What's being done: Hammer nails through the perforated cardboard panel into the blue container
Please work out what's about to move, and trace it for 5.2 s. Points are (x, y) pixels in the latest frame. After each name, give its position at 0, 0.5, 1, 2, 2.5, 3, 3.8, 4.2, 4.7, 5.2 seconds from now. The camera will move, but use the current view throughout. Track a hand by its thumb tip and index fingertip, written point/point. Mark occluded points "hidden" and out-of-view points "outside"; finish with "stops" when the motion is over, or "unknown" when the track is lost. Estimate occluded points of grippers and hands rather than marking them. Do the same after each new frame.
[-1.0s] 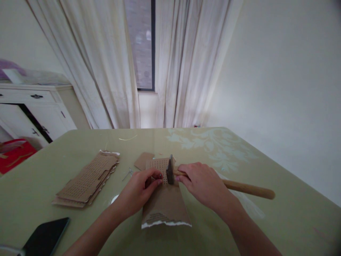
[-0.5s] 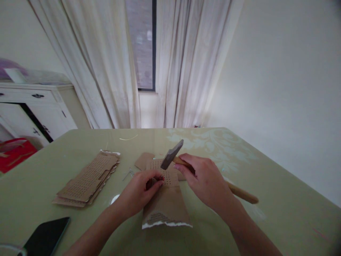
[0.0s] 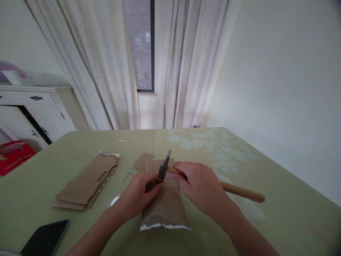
wooden-handled hammer: (201, 180) (201, 176) (203, 179) (201, 179) (201, 179) (201, 182) (207, 178) (186, 168) (187, 169) (208, 180)
left hand: (161, 183)/(163, 186) (161, 185)/(162, 188) (161, 186)/(161, 189) (162, 186)/(163, 189) (163, 188)/(161, 191) (163, 187)/(162, 193) (163, 185)/(163, 188) (148, 177)/(146, 174) (153, 177)/(150, 174) (163, 187)/(164, 188)
right hand: (175, 172)/(175, 176) (175, 170)/(176, 174) (176, 172)/(174, 174) (176, 173)/(171, 174) (176, 171)/(171, 172) (175, 174)/(171, 174) (182, 167)/(181, 167) (177, 164)/(178, 172) (176, 166)/(178, 174) (181, 169)/(179, 172)

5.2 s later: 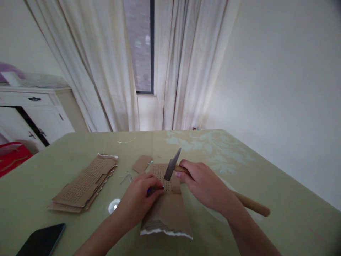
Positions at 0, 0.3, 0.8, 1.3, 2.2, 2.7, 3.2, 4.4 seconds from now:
wooden-handled hammer: (206, 182) (208, 181) (207, 194) (205, 195) (209, 198) (202, 201) (205, 202) (213, 196)
left hand: (162, 189)/(162, 191) (162, 191)/(164, 193) (163, 192)/(166, 196) (169, 207)/(168, 191) (168, 207)/(163, 180) (168, 205)/(164, 182) (169, 206)/(164, 185) (169, 208)/(166, 185)
right hand: (179, 171)/(177, 174) (181, 173)/(176, 175) (177, 185)/(176, 189) (176, 188)/(173, 190) (176, 190)/(172, 187) (175, 196)/(170, 191) (175, 194)/(172, 194) (185, 190)/(184, 196)

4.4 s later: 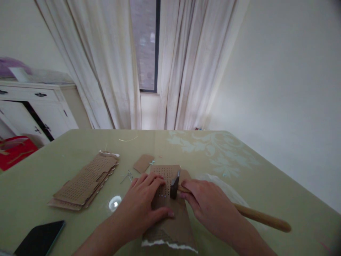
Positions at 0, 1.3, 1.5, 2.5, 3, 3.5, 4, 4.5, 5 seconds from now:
small steel nail: hidden (164, 186) (167, 189) (168, 192) hidden hidden hidden (166, 198) (166, 198)
left hand: (169, 211)/(167, 187) (164, 185)/(164, 188) (166, 191)/(168, 195) (168, 192)/(168, 197) (168, 194)/(170, 201) (171, 205)/(169, 195) (179, 226)/(173, 191) (139, 175)/(138, 177) (126, 179)/(121, 178)

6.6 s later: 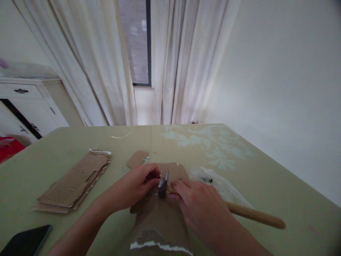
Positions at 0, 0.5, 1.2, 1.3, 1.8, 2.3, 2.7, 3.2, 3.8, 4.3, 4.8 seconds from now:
wooden-handled hammer: (208, 201) (219, 197) (217, 198) (217, 198) (218, 198) (218, 199) (218, 199) (223, 193) (219, 200) (221, 199) (214, 201)
small steel nail: (159, 179) (164, 183) (168, 186) (168, 186) (167, 187) (167, 187) (167, 187) (168, 189) (168, 192) (167, 191) hidden
left hand: (158, 180)/(158, 184) (165, 184)/(164, 185) (164, 191)/(167, 192) (163, 192)/(168, 192) (163, 192)/(168, 192) (162, 192)/(167, 194) (163, 192)/(168, 193) (164, 192)/(167, 194) (165, 193)/(166, 197) (164, 196)/(166, 197) (168, 218)/(171, 192)
right hand: (176, 193)/(173, 196) (183, 190)/(185, 194) (184, 189)/(186, 196) (184, 189)/(186, 195) (184, 189)/(185, 195) (183, 189)/(186, 194) (183, 188)/(185, 194) (188, 176)/(183, 176) (185, 183)/(179, 184) (184, 183)/(178, 183) (181, 189)/(176, 191)

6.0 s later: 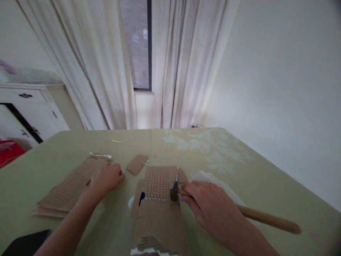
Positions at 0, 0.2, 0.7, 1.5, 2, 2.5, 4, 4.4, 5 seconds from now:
small steel nail: (124, 176) (136, 164) (168, 189) (156, 180) (159, 186) (158, 189) (170, 195) stops
left hand: (124, 173)/(118, 175) (137, 166)/(138, 166) (169, 191)/(171, 194) (155, 182)/(156, 185) (158, 187)/(157, 193) (159, 190)/(158, 194) (169, 196)/(171, 202) (168, 200)/(170, 206) (167, 200)/(168, 206)
right hand: (184, 195)/(186, 202) (184, 196)/(186, 202) (185, 195)/(185, 202) (191, 198)/(188, 203) stops

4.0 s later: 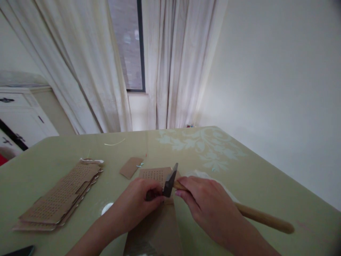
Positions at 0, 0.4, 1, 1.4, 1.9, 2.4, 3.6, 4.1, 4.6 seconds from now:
wooden-handled hammer: hidden (216, 202) (215, 205) (217, 203) (217, 203) (228, 200) (225, 206) (226, 206) (229, 203)
small steel nail: (164, 197) (164, 199) (165, 199) (165, 200) (165, 200) (165, 200) (140, 177) (141, 177) (142, 172)
left hand: (163, 198)/(166, 204) (163, 202)/(165, 208) (162, 202)/(163, 208) (164, 201)/(164, 209) (163, 201)/(164, 206) (163, 203)/(161, 207) (136, 181)/(135, 187) (138, 182)/(135, 189) (143, 177)/(138, 183)

